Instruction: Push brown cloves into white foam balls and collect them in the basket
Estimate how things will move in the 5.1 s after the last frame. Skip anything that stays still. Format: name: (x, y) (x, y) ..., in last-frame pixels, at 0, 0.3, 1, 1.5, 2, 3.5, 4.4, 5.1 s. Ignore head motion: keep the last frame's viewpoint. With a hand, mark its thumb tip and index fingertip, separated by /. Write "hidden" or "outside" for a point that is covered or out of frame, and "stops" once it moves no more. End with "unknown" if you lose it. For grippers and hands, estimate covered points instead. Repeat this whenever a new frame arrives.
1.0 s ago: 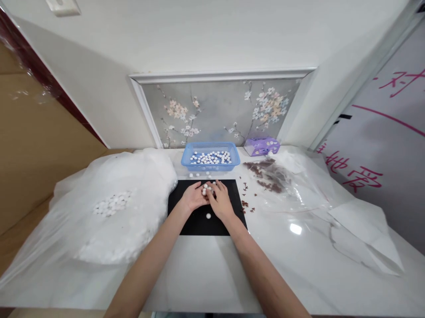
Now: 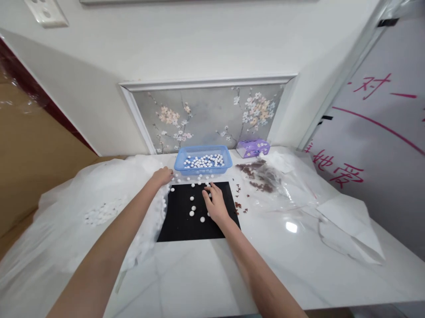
white foam ball: hidden hidden hidden hidden (165, 159) (197, 252) (189, 224) (188, 224)
left hand: (178, 173)/(177, 170) (178, 180)/(177, 176) (181, 156)/(179, 154) (183, 154)/(184, 154) (174, 161)/(173, 162) (204, 253)/(210, 251) (197, 228)/(200, 225) (198, 227)/(200, 225)
right hand: (205, 191)/(203, 188) (213, 186)/(210, 184) (221, 183)/(217, 184) (214, 185)/(211, 183) (236, 179)/(232, 178) (221, 224)/(221, 230) (202, 221)/(203, 228) (203, 225)/(203, 228)

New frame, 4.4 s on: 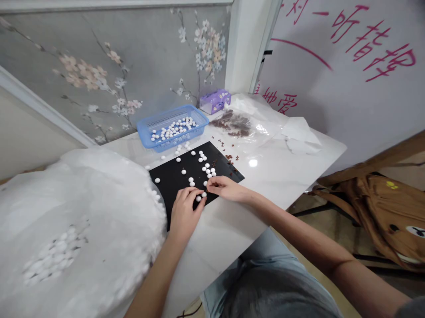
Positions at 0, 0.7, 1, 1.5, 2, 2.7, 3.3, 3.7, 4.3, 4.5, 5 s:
white foam ball: (199, 198) (199, 198) (199, 198) (199, 198) (199, 198) (199, 198) (212, 203) (203, 197) (197, 194) stops
brown clove: hidden hidden hidden hidden hidden hidden (232, 172) (227, 179) (199, 190) (199, 191) hidden
left hand: (205, 197)/(205, 193) (204, 196)/(205, 194) (205, 196)/(205, 195) (205, 196)/(205, 196) (205, 195)/(205, 196) (199, 198)/(197, 185) (212, 204)/(213, 204) (203, 199)/(202, 198) (199, 197)/(198, 195) stops
right hand: (206, 189)/(211, 193) (208, 192)/(210, 194) (208, 192)/(210, 193) (208, 191)/(209, 192) (206, 191)/(209, 192) (208, 188)/(211, 191) (235, 175)/(230, 174) (229, 179)/(230, 182) (201, 189)/(200, 191) (202, 190)/(200, 193) (202, 196)/(197, 196)

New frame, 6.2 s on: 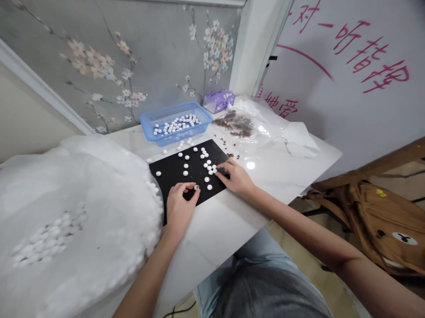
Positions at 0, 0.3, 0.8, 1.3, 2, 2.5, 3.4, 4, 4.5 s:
white foam ball: hidden hidden (213, 195) (206, 191) (206, 191) (205, 191) (205, 191) (211, 202) (211, 202)
left hand: (197, 190)/(196, 187) (202, 190)/(200, 178) (212, 198)/(214, 194) (206, 194)/(206, 193) (206, 194)/(205, 194) (207, 193)/(204, 195) (207, 192)/(204, 195) (186, 178)/(200, 180) (207, 187)/(216, 183)
right hand: (218, 172)/(217, 170) (211, 180)/(211, 179) (234, 168)/(235, 166) (223, 176)/(221, 178) (210, 188)/(207, 190) (210, 193)/(204, 194) (214, 196)/(204, 195) (204, 188)/(207, 188) (206, 198)/(224, 206)

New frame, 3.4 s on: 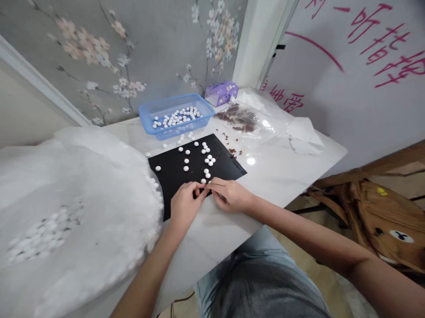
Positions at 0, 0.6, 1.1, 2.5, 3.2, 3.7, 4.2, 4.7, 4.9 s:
white foam ball: (205, 187) (212, 198) (212, 198) (212, 198) (212, 198) (212, 198) (202, 188) (199, 187) (199, 187)
white foam ball: hidden hidden hidden hidden (200, 187) hidden hidden hidden (185, 184)
brown clove: hidden hidden hidden (229, 156) (222, 165) (223, 165) (221, 165) (222, 166) (214, 166)
left hand: (207, 189)/(204, 191) (186, 174)/(200, 176) (208, 184)/(217, 180) (204, 189)/(208, 178) (201, 189)/(205, 182) (214, 202)/(214, 192) (204, 190)/(203, 194) (187, 181)/(185, 194) (189, 182)/(181, 195)
right hand: (215, 193)/(204, 191) (205, 185)/(207, 184) (207, 195)/(226, 204) (231, 158)/(229, 159) (225, 167)/(221, 166) (226, 166)/(222, 164) (226, 167)/(221, 166) (225, 168)/(221, 167) (218, 169)/(214, 167)

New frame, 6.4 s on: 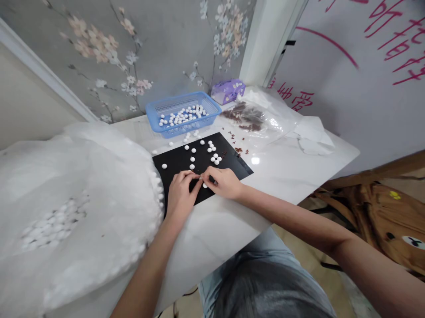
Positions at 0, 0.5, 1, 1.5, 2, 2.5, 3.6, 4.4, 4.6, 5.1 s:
brown clove: hidden hidden hidden hidden hidden hidden (239, 150) (238, 152) (236, 152) (225, 156)
right hand: (206, 179)/(206, 181) (208, 180)/(210, 183) (207, 183)/(208, 186) (208, 185)/(209, 185) (208, 187)/(208, 185) (206, 184)/(207, 183) (241, 152)/(241, 151) (241, 153)/(239, 152) (238, 154)/(235, 153) (228, 157)/(226, 158)

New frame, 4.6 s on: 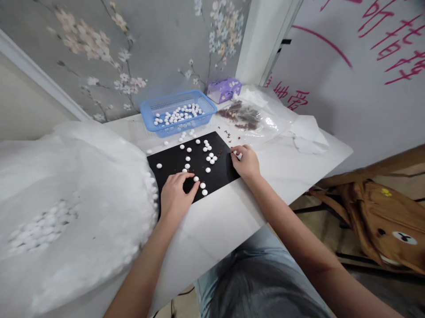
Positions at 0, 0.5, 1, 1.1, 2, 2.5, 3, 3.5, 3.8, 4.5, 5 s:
brown clove: (231, 152) (220, 156) (205, 169) (203, 170) (196, 171) stops
left hand: (197, 181)/(195, 176) (196, 182)/(199, 174) (197, 182)/(199, 174) (196, 181)/(196, 173) (191, 175)/(191, 169) (191, 176)/(190, 171) stops
right hand: (234, 154)/(230, 152) (223, 156)/(221, 158) (209, 170)/(206, 171) (207, 171)/(205, 173) (196, 171)/(197, 175) (194, 173)/(196, 177) (194, 171)/(197, 177) (194, 170)/(197, 176) (194, 170)/(196, 176) (194, 170)/(196, 174) (197, 168)/(198, 173)

